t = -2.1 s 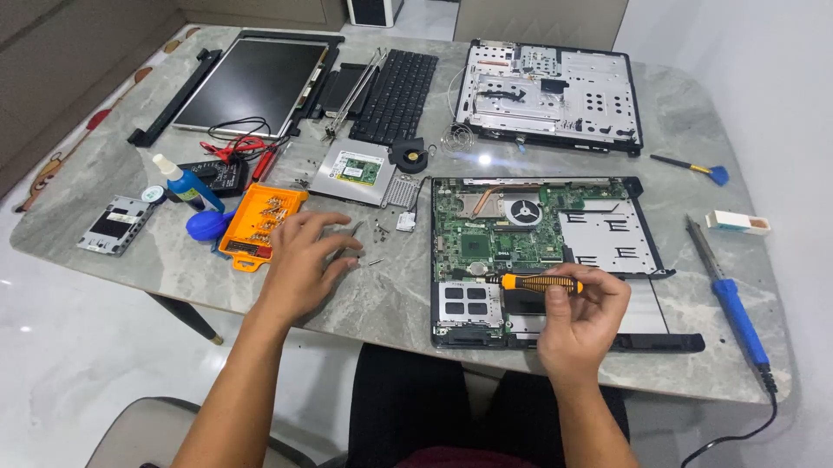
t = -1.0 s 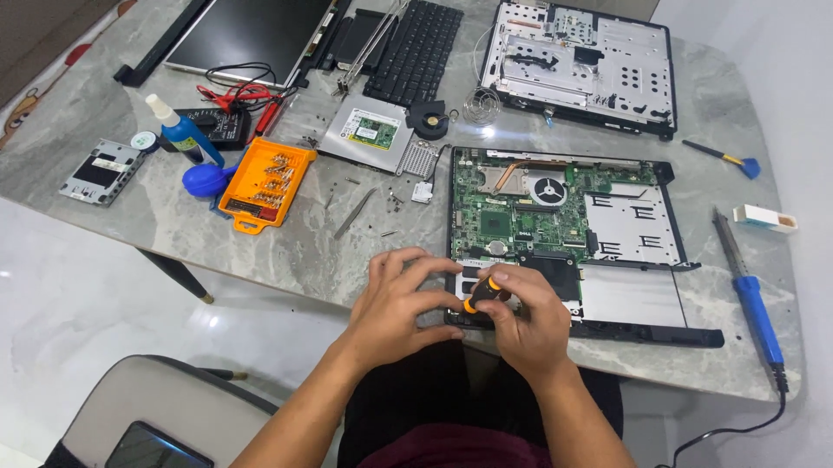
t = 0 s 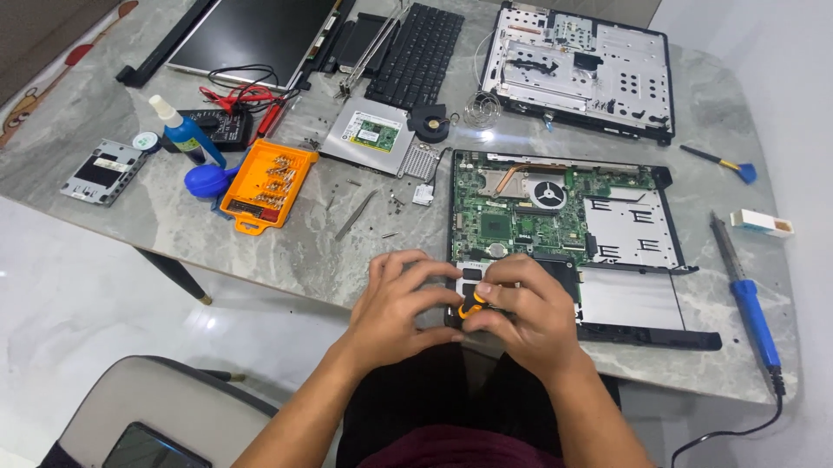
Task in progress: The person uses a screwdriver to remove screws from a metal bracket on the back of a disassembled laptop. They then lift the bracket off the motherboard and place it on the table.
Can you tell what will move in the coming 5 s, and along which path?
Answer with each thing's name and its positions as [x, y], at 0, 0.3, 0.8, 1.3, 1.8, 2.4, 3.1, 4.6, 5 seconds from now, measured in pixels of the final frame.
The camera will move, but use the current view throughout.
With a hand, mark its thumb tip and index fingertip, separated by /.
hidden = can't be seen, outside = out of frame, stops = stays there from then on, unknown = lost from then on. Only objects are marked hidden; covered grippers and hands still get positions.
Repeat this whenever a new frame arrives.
orange and black screwdriver: [474, 300] [470, 300] [477, 296] [465, 301] [470, 315] [467, 308] [458, 308] [465, 313] [465, 316]
left hand: [461, 338]/[461, 305] [463, 307]/[475, 287] [476, 303]/[481, 288] [470, 303]/[474, 300] [473, 318]/[468, 307] [465, 312]/[475, 291] [472, 314]/[458, 297] [471, 320]/[470, 303] [471, 308]/[484, 304]
right hand: [460, 319]/[473, 289] [463, 300]/[471, 292] [474, 297]/[482, 277] [473, 297]/[461, 283] [458, 334]/[457, 296] [472, 311]/[448, 292] [469, 305]/[448, 281] [481, 315]/[446, 294] [469, 303]/[454, 275]

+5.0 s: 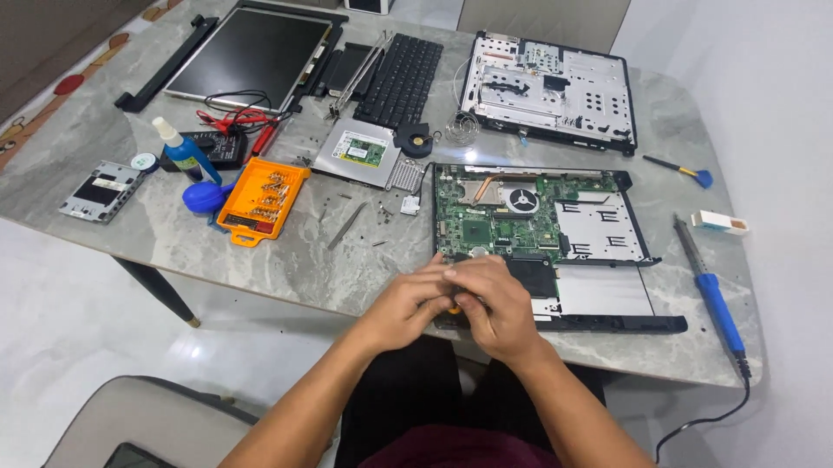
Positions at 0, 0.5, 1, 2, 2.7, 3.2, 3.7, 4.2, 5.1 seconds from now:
orange and black screwdriver: [454, 306] [463, 291] [466, 295] [463, 291] [462, 288] [457, 284] [460, 289] [505, 261] [512, 258]
left hand: [460, 300]/[472, 298] [466, 312]/[447, 299] [469, 311]/[454, 301] [464, 306]/[453, 303] [466, 302]/[463, 305] [469, 315]/[450, 299] [434, 275]/[452, 277] [449, 289]/[448, 274] [359, 237]/[364, 234]
right hand: [457, 294]/[443, 269] [452, 300]/[447, 276] [452, 312]/[451, 276] [458, 297]/[456, 273] [459, 293]/[448, 271] [455, 294]/[451, 261] [477, 283]/[466, 261] [531, 260]/[535, 242] [540, 255]/[551, 247]

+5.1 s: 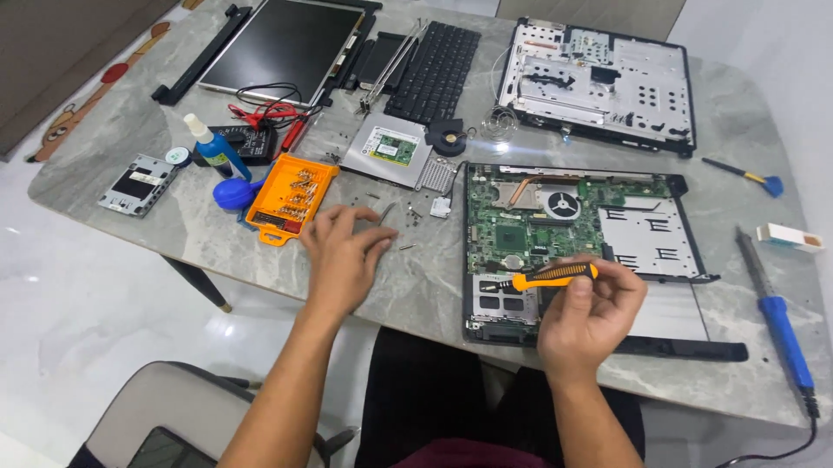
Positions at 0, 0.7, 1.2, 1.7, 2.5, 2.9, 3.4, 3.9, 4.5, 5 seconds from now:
orange and black screwdriver: [552, 276] [552, 274] [671, 264] [553, 295] [528, 288] [530, 290] [526, 284] [596, 264] [576, 296] [573, 298]
left hand: [387, 242]/[391, 239] [373, 236]/[389, 225] [384, 235]/[389, 217] [475, 350]/[492, 251] [484, 342]/[492, 240] [483, 343]/[491, 239] [482, 344]/[490, 235] [484, 331]/[493, 246] [490, 316]/[496, 267] [493, 321]/[494, 274]
right hand: [585, 275]/[598, 265] [584, 276]/[598, 265] [707, 256]/[717, 237] [545, 324]/[519, 273] [537, 317]/[526, 278] [534, 326]/[519, 274] [538, 319]/[519, 277] [570, 285]/[559, 256] [556, 321]/[551, 283] [551, 317]/[546, 281]

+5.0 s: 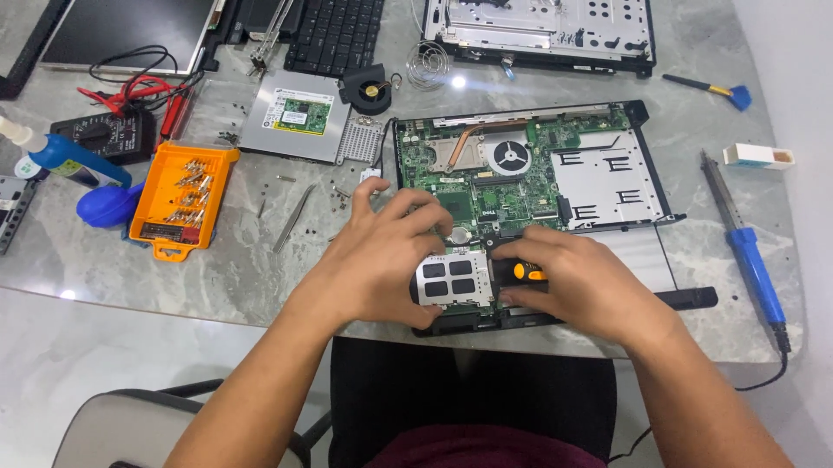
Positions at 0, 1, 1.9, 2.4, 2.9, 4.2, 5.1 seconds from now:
orange and black screwdriver: [527, 273] [525, 283] [460, 276] [434, 276] [409, 273] [506, 278] [504, 315]
left hand: [438, 317]/[434, 260] [438, 317]/[436, 263] [420, 347]/[402, 223] [422, 347]/[398, 235] [412, 350]/[389, 239] [394, 302]/[394, 269] [405, 290]/[401, 267]
right hand: [505, 299]/[496, 256] [505, 299]/[490, 271] [446, 320]/[434, 253] [425, 319]/[426, 255] [411, 324]/[417, 256] [482, 313]/[469, 266] [508, 324]/[460, 288]

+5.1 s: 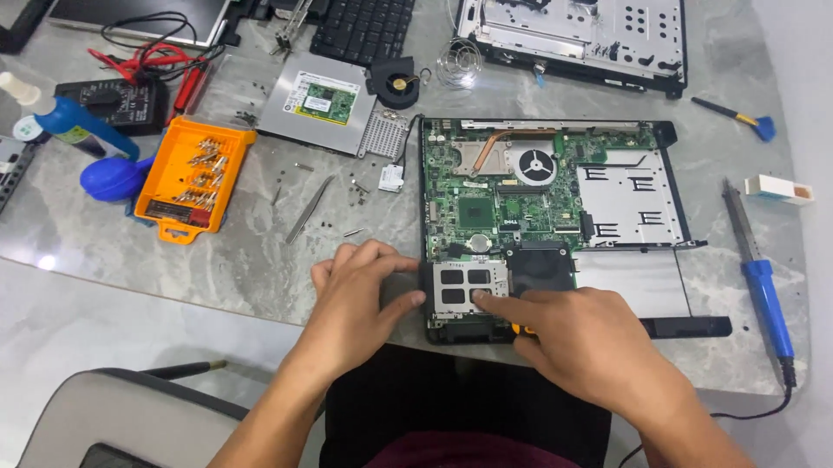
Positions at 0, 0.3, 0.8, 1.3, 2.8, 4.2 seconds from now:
orange and black screwdriver: [523, 329] [525, 331] [532, 332] [535, 304] [463, 282] [536, 272]
black plastic Dell slot filler card: [423, 286] [424, 283] [418, 286] [396, 287] [357, 264] [357, 264]
left hand: [424, 295]/[420, 270] [419, 296]/[419, 268] [414, 314]/[416, 258] [411, 314]/[409, 259] [441, 360]/[419, 230] [438, 367]/[417, 239]
right hand: [527, 338]/[480, 297] [526, 337]/[488, 296] [535, 337]/[484, 299] [508, 330]/[503, 261] [445, 313]/[448, 259] [515, 280]/[499, 244]

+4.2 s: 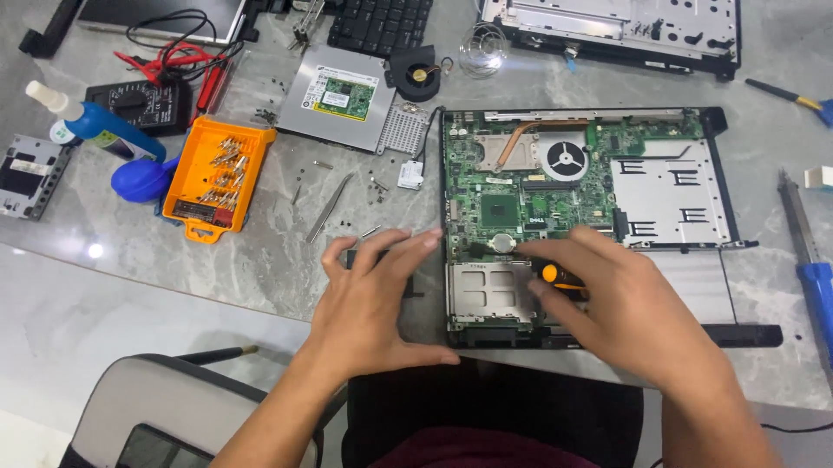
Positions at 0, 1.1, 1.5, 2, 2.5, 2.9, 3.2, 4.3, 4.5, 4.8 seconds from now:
orange and black screwdriver: [560, 278] [663, 353] [628, 379] [748, 353] [776, 412] [781, 419] [774, 416] [663, 383] [659, 385] [656, 389]
black plastic Dell slot filler card: [380, 269] [380, 281] [539, 324] [622, 300] [658, 342] [657, 337] [639, 335] [397, 292] [393, 287] [397, 295]
left hand: [455, 371]/[434, 241] [372, 303]/[369, 284] [505, 356]/[508, 388] [603, 327]/[598, 317] [610, 345]/[619, 371] [643, 381]/[630, 412] [609, 353]/[606, 386] [374, 299]/[368, 261] [367, 296]/[360, 256] [372, 302]/[366, 264]
right hand: [537, 286]/[521, 248] [621, 343]/[616, 318] [566, 354]/[577, 300] [677, 318]/[685, 286] [705, 363]/[712, 337] [709, 374]/[708, 338] [697, 371]/[705, 345] [609, 355]/[602, 334] [603, 358]/[597, 340] [602, 362]/[593, 343]

